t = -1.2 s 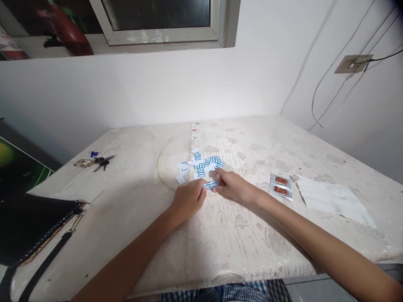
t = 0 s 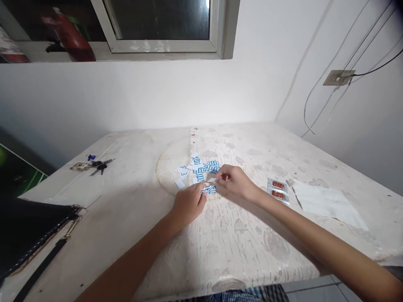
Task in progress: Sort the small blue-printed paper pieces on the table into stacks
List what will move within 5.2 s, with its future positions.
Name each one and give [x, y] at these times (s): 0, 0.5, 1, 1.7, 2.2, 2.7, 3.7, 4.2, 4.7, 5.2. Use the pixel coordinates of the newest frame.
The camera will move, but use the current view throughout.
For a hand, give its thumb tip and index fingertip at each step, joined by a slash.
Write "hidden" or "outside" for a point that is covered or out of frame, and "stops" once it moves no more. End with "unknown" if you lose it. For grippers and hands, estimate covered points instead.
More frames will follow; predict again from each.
blue-printed paper piece: hidden hidden hidden hidden hidden hidden [209, 168] [212, 185] [213, 187] hidden
right hand: [220, 180]/[216, 180] [219, 184]/[216, 183] [217, 192]/[208, 192] [219, 191]/[214, 194] [214, 192]/[205, 185] [211, 190]/[206, 182] [212, 166]/[208, 168] [218, 185]/[221, 186] [219, 188]/[213, 186] [219, 192]/[211, 194]

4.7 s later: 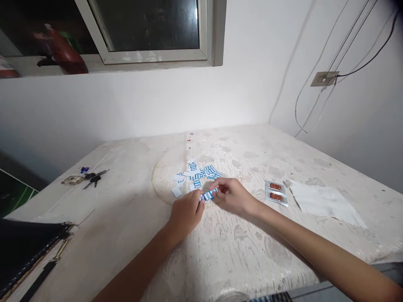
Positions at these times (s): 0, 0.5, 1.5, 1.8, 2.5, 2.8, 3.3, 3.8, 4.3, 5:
blue-printed paper piece: hidden hidden [209, 170] [215, 167] [205, 196] hidden hidden hidden hidden hidden
right hand: [216, 194]/[210, 192] [216, 198]/[209, 200] [212, 173]/[207, 169] [217, 167]/[213, 169] [216, 196]/[209, 202] [213, 197]/[207, 201] [209, 199]/[203, 190] [211, 198]/[204, 198] [217, 172]/[213, 169] [216, 164]/[212, 167]

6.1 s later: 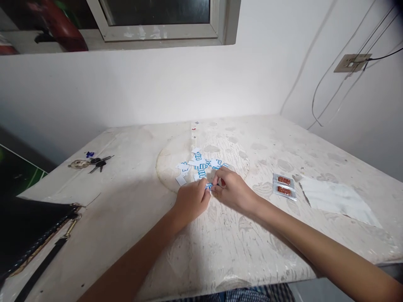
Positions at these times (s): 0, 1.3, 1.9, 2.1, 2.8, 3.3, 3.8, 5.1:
right hand: [219, 187]/[216, 187] [217, 167]/[211, 161] [223, 164]/[218, 156] [217, 165]/[217, 155] [225, 162]/[220, 153] [223, 162]/[217, 151] [228, 163]/[220, 149] [216, 188]/[216, 190]

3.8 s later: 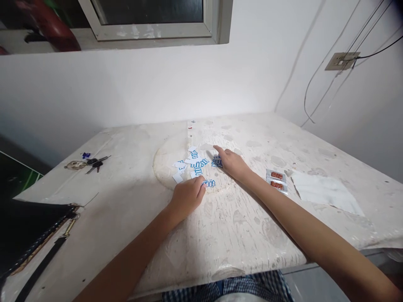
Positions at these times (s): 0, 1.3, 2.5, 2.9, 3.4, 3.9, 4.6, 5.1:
blue-printed paper piece: [194, 154] [194, 154] [196, 152] [208, 163] [204, 182] hidden hidden hidden
right hand: [223, 161]/[215, 147] [211, 184]/[212, 186] [198, 152]/[198, 151] [212, 163]/[212, 164] [215, 182]/[215, 186] [210, 183]/[204, 178] [211, 184]/[205, 183] [202, 158]/[200, 158]

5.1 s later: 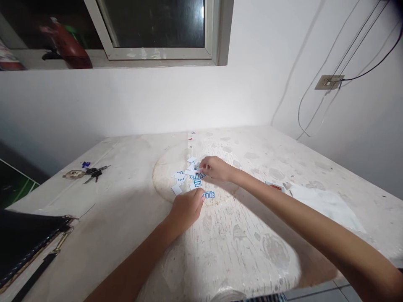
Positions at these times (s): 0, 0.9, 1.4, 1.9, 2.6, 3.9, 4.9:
blue-printed paper piece: hidden [191, 170] [213, 183] [207, 195] hidden hidden hidden
right hand: [202, 170]/[201, 170] [194, 169]/[191, 169] [214, 177]/[206, 171] [219, 197]/[208, 197] [223, 199]/[208, 200] [215, 199]/[204, 186] [215, 198]/[206, 199]

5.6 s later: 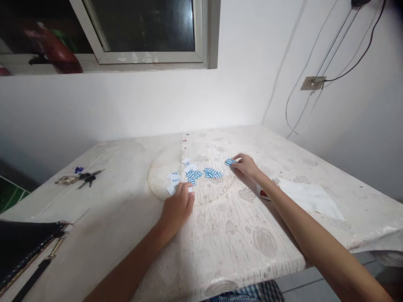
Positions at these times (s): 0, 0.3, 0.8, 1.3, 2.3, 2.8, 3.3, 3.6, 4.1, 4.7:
blue-printed paper piece: hidden hidden [212, 174] [208, 174] [198, 187] stops
right hand: [233, 165]/[232, 161] [233, 162]/[233, 163] [210, 177]/[207, 171] [209, 176]/[204, 168] [200, 187]/[193, 185] [201, 188]/[194, 185] [201, 190]/[194, 182] [198, 195]/[194, 183] [202, 188]/[196, 182] [201, 188]/[199, 183]

